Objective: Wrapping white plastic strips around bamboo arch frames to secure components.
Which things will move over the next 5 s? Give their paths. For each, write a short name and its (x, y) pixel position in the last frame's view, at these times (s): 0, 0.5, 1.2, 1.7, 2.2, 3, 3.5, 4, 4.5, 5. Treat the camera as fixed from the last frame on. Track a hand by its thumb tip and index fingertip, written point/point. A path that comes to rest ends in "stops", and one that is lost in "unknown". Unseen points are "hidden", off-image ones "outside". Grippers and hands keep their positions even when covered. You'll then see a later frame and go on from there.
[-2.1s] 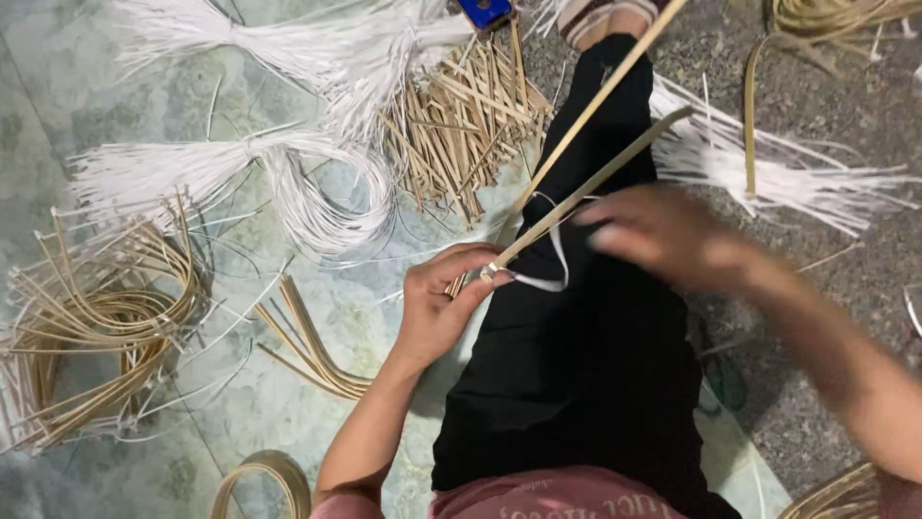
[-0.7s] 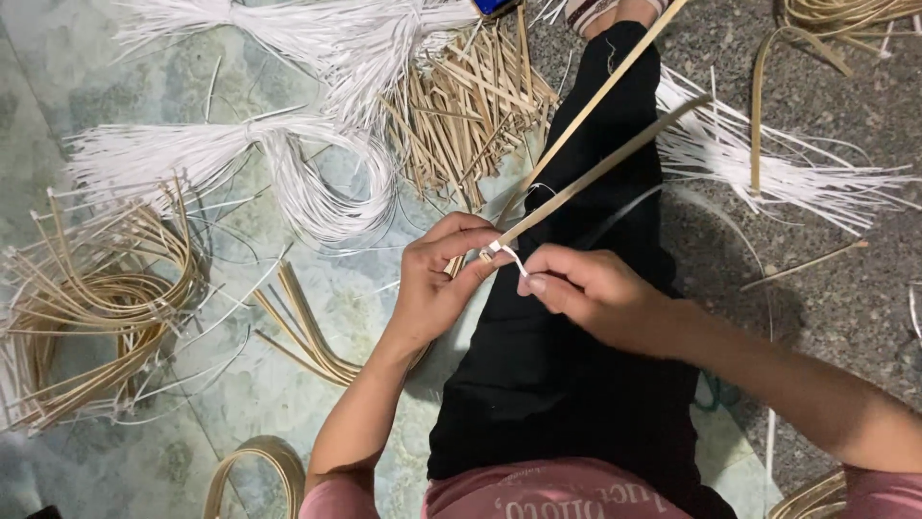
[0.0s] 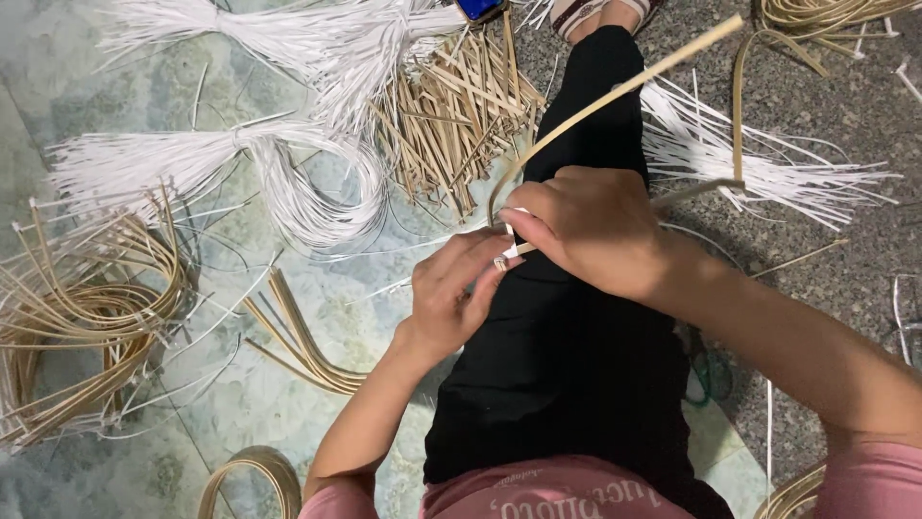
bamboo arch frame: (540, 144) (542, 144) (529, 152) (543, 146) (533, 125) (515, 160) (553, 198) (492, 127) (525, 191) (589, 293)
white plastic strip: (510, 231) (548, 252) (511, 217) (570, 274) (556, 225) (550, 297) (589, 272) (570, 317) (557, 308) (574, 236)
left hand: (504, 262)/(504, 240) (501, 250)/(499, 230) (507, 254)/(507, 232) (487, 240)/(487, 224) (514, 223)/(515, 201) (501, 291)/(509, 275) (548, 373)/(555, 350) (513, 237)/(530, 221) (509, 279)/(517, 258) (529, 319)/(550, 292)
right hand: (510, 222)/(524, 211) (605, 212)/(598, 187) (519, 199)/(534, 195) (650, 213)/(645, 185) (562, 255)/(555, 201) (583, 312)/(567, 310) (622, 185)/(617, 214) (643, 412)/(626, 388) (592, 324)/(584, 350) (619, 209)/(607, 203)

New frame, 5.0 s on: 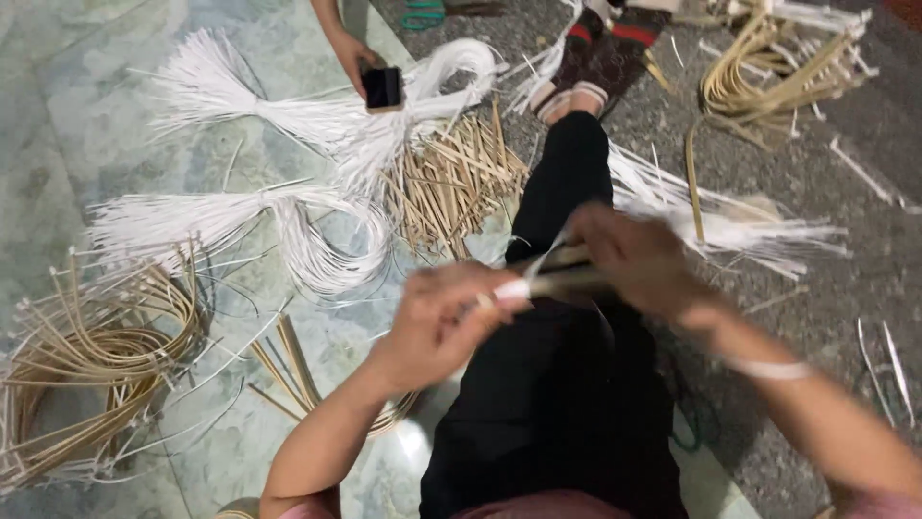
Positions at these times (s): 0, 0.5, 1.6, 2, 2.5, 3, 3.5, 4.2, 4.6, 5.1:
bamboo arch frame: (555, 284) (514, 185) (528, 184) (527, 174) (394, 196) (491, 138) (486, 173) (444, 158) (512, 184) (549, 195)
white plastic strip: (545, 257) (572, 238) (575, 242) (550, 339) (552, 272) (572, 265) (546, 261) (531, 307) (535, 267) (562, 277)
left hand: (510, 308)/(525, 287) (518, 313)/(532, 293) (523, 329)/(537, 302) (505, 284)/(519, 257) (354, 220)/(355, 202) (474, 241)/(489, 220) (520, 290)/(517, 274) (475, 265)/(499, 226) (514, 297)/(522, 271) (541, 315)/(549, 292)
right hand: (582, 242)/(573, 241) (624, 219)/(601, 234) (609, 200)/(600, 228) (573, 386)/(582, 426) (717, 348)/(705, 322) (653, 271)/(646, 229) (581, 253)/(574, 246) (574, 364)/(562, 357) (570, 266)/(563, 273) (592, 255)/(583, 258)

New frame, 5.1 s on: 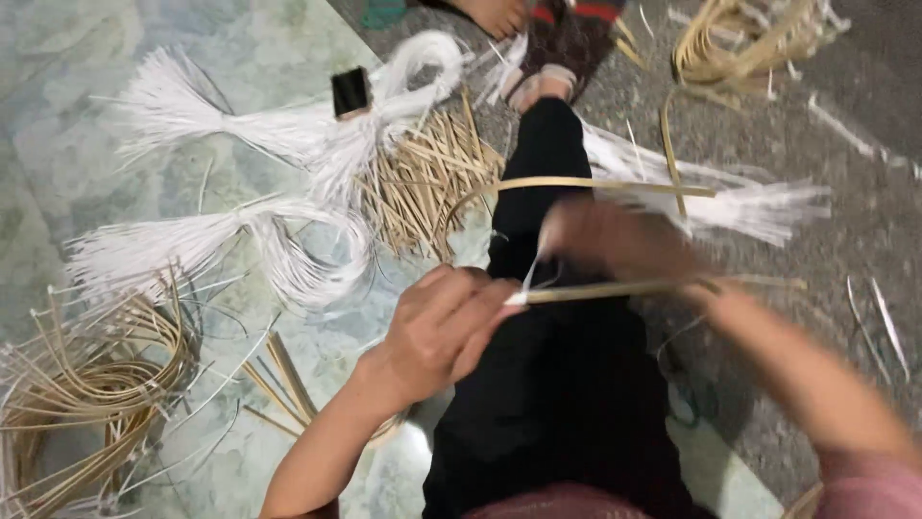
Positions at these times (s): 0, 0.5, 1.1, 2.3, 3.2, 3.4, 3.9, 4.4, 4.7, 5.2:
bamboo arch frame: (504, 185) (494, 192) (473, 178) (489, 211) (443, 233) (469, 244) (455, 249) (464, 255) (440, 249) (421, 243)
white plastic strip: (533, 267) (539, 253) (524, 307) (487, 262) (486, 252) (484, 307) (482, 308) (472, 302) (490, 266) (479, 273)
left hand: (509, 309)/(513, 286) (516, 313)/(516, 286) (483, 288)/(485, 261) (452, 276)/(465, 236) (479, 305)/(468, 291) (449, 305)/(458, 275) (442, 311)/(443, 290) (453, 321)/(457, 290) (473, 321)/(473, 300) (452, 327)/(453, 295)
right hand: (565, 241)/(557, 244) (567, 238)/(562, 253) (552, 318)/(548, 336) (505, 282)/(491, 271) (502, 218)/(499, 228) (522, 323)/(511, 327) (518, 323)/(510, 326) (522, 308)/(525, 316) (513, 259)/(506, 266) (494, 269)/(512, 282)

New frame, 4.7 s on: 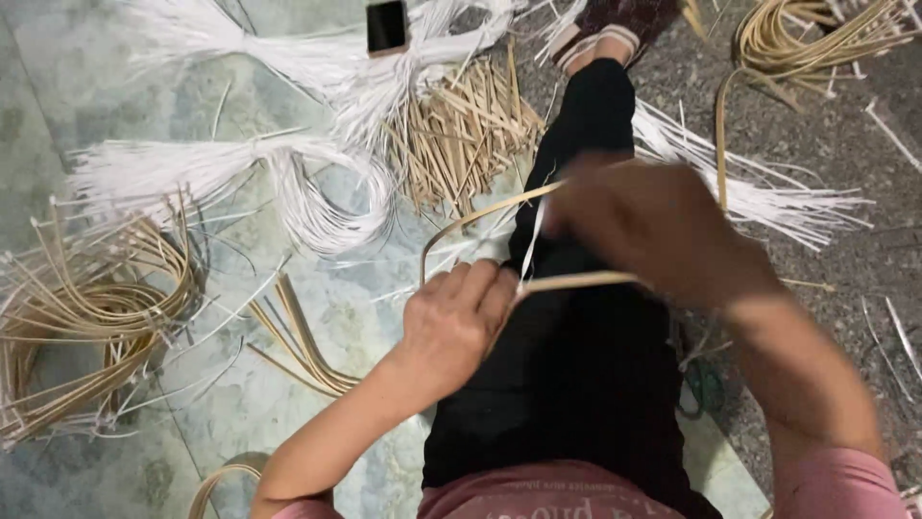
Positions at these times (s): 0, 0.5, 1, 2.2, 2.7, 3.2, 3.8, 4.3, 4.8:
bamboo arch frame: (483, 212) (463, 202) (483, 228) (514, 193) (496, 183) (517, 196) (517, 206) (501, 212) (515, 199)
white plastic strip: (534, 238) (523, 244) (581, 234) (572, 215) (555, 218) (563, 231) (575, 213) (564, 220) (582, 215)
left hand: (504, 293)/(509, 271) (481, 296)/(489, 262) (391, 227)/(394, 206) (550, 271)/(546, 256) (532, 262)/(535, 238) (530, 274)/(537, 250) (545, 284)/(545, 267) (532, 295)/(535, 280) (548, 291)/(552, 268)
right hand: (562, 234)/(552, 240) (545, 241)/(559, 259) (751, 269)/(744, 268) (594, 186)/(585, 194) (591, 207)/(578, 225) (591, 244)/(583, 257) (594, 195)/(585, 212) (585, 181)/(577, 205) (614, 184)/(604, 186)

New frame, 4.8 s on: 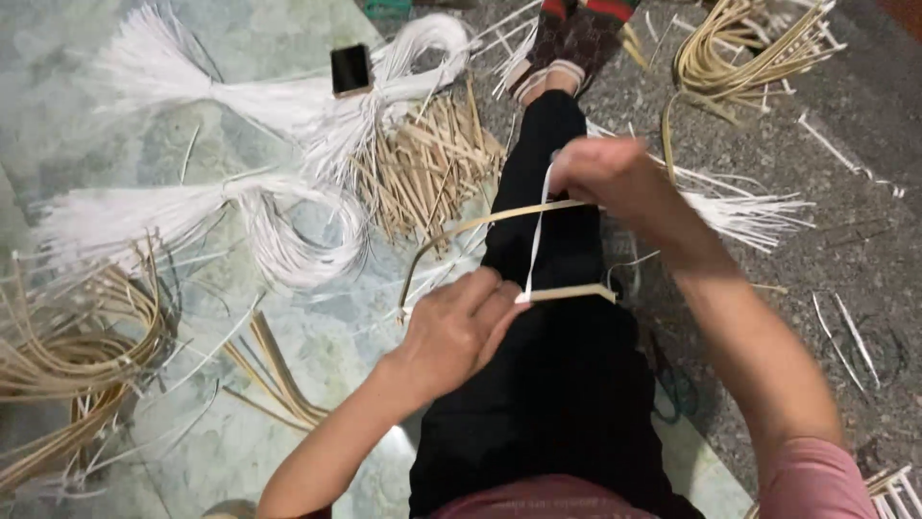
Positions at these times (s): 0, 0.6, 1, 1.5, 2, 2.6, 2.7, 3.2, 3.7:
bamboo arch frame: (473, 222) (488, 230) (481, 214) (480, 220) (477, 224) (501, 233) (500, 243) (482, 240) (511, 220)
white plastic strip: (537, 234) (526, 290) (527, 263) (532, 266) (532, 258) (546, 270) (534, 326) (528, 324) (572, 295)
left hand: (511, 307)/(512, 285) (492, 279)/(495, 263) (507, 297)/(511, 278) (507, 305)/(514, 283) (511, 314)/(513, 294) (527, 322)/(528, 305) (508, 316)/(521, 289) (503, 310)/(513, 283) (506, 299)/(519, 280)
right hand: (566, 205)/(557, 207) (552, 293)/(539, 263) (549, 268)/(543, 257) (553, 253)/(544, 272) (549, 239)/(544, 263) (562, 266)/(555, 277) (549, 344)/(548, 354) (552, 352)/(547, 365) (591, 297)/(587, 308)

